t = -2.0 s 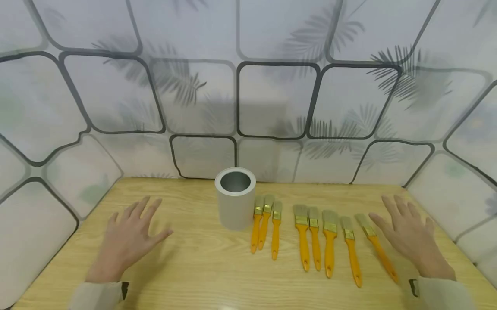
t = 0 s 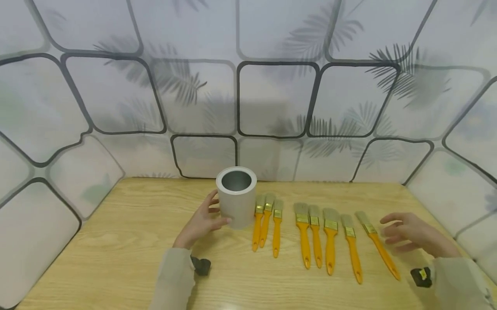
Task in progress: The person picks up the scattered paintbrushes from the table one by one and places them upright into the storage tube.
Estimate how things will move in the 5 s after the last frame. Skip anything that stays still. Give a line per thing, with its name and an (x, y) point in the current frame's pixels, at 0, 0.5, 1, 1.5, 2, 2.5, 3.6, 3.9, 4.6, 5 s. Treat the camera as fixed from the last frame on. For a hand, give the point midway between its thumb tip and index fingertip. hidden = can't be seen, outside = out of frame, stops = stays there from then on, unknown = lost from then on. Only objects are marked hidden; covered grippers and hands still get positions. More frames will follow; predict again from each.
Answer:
narrow orange-handled paintbrush: (378, 244) (378, 244) (376, 243) (378, 241) (377, 237) (370, 225) (347, 212) (342, 209) (329, 200) (323, 195)
right hand: (382, 226) (379, 234) (375, 237) (377, 236) (377, 229) (372, 219) (348, 209) (343, 205) (333, 198) (327, 193)

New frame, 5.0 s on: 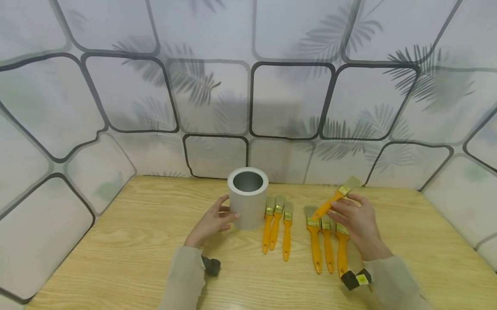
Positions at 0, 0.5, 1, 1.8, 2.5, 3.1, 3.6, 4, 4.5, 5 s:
narrow orange-handled paintbrush: (335, 198) (329, 187) (317, 176) (294, 162) (261, 162) (246, 178) stops
right hand: (339, 197) (332, 188) (319, 176) (295, 164) (262, 166) (268, 175) (297, 187) (316, 194) (340, 205) (359, 219)

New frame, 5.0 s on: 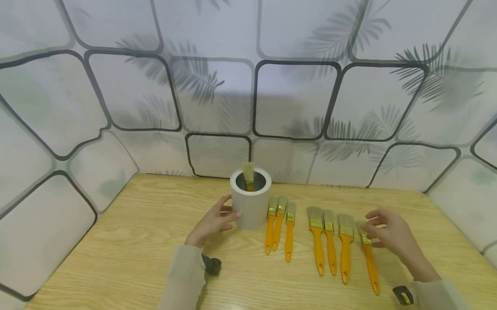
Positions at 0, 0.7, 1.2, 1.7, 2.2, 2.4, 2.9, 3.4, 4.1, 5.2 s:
medium orange-handled paintbrush: (368, 253) (369, 252) (370, 254) (370, 248) (372, 238) (371, 234) (361, 228) (352, 223) (336, 206) (313, 181)
right hand: (363, 221) (370, 242) (369, 248) (368, 240) (373, 230) (372, 227) (360, 226) (350, 220) (336, 205) (316, 180)

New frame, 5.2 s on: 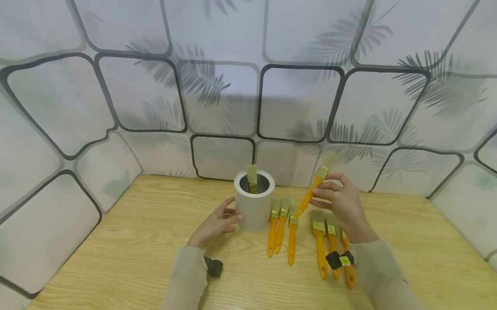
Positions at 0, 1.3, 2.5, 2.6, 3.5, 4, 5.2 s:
medium orange-handled paintbrush: (316, 183) hidden (249, 180) stops
right hand: (319, 183) (271, 170) (336, 201) (341, 204) (355, 230) (353, 242) (351, 238)

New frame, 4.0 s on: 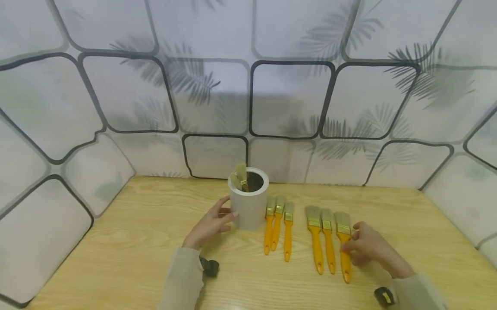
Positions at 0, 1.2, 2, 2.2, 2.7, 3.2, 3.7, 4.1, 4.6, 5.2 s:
wide orange-handled paintbrush: (345, 245) (345, 243) (344, 218) (344, 212) (335, 193) (327, 178) (319, 169) (311, 163) (289, 155) (249, 174)
right hand: (348, 236) (345, 232) (347, 210) (347, 204) (339, 188) (331, 177) (325, 168) (316, 162) (294, 155) (274, 164)

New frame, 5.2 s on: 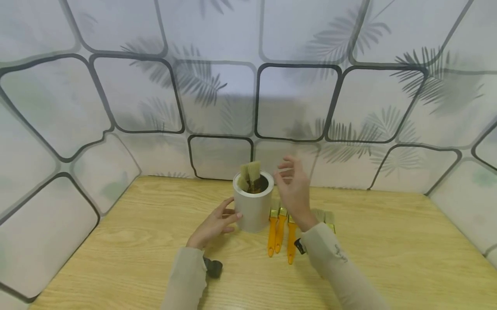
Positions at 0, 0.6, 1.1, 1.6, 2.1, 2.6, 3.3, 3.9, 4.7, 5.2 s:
narrow orange-handled paintbrush: (330, 221) (330, 221) (330, 221) (330, 221) (330, 221) (333, 244) (336, 237) (337, 223) (331, 204) (330, 193)
right hand: (278, 166) (310, 191) (327, 206) (335, 218) (334, 227) (332, 237) (334, 231) (338, 216) (333, 200) (334, 189)

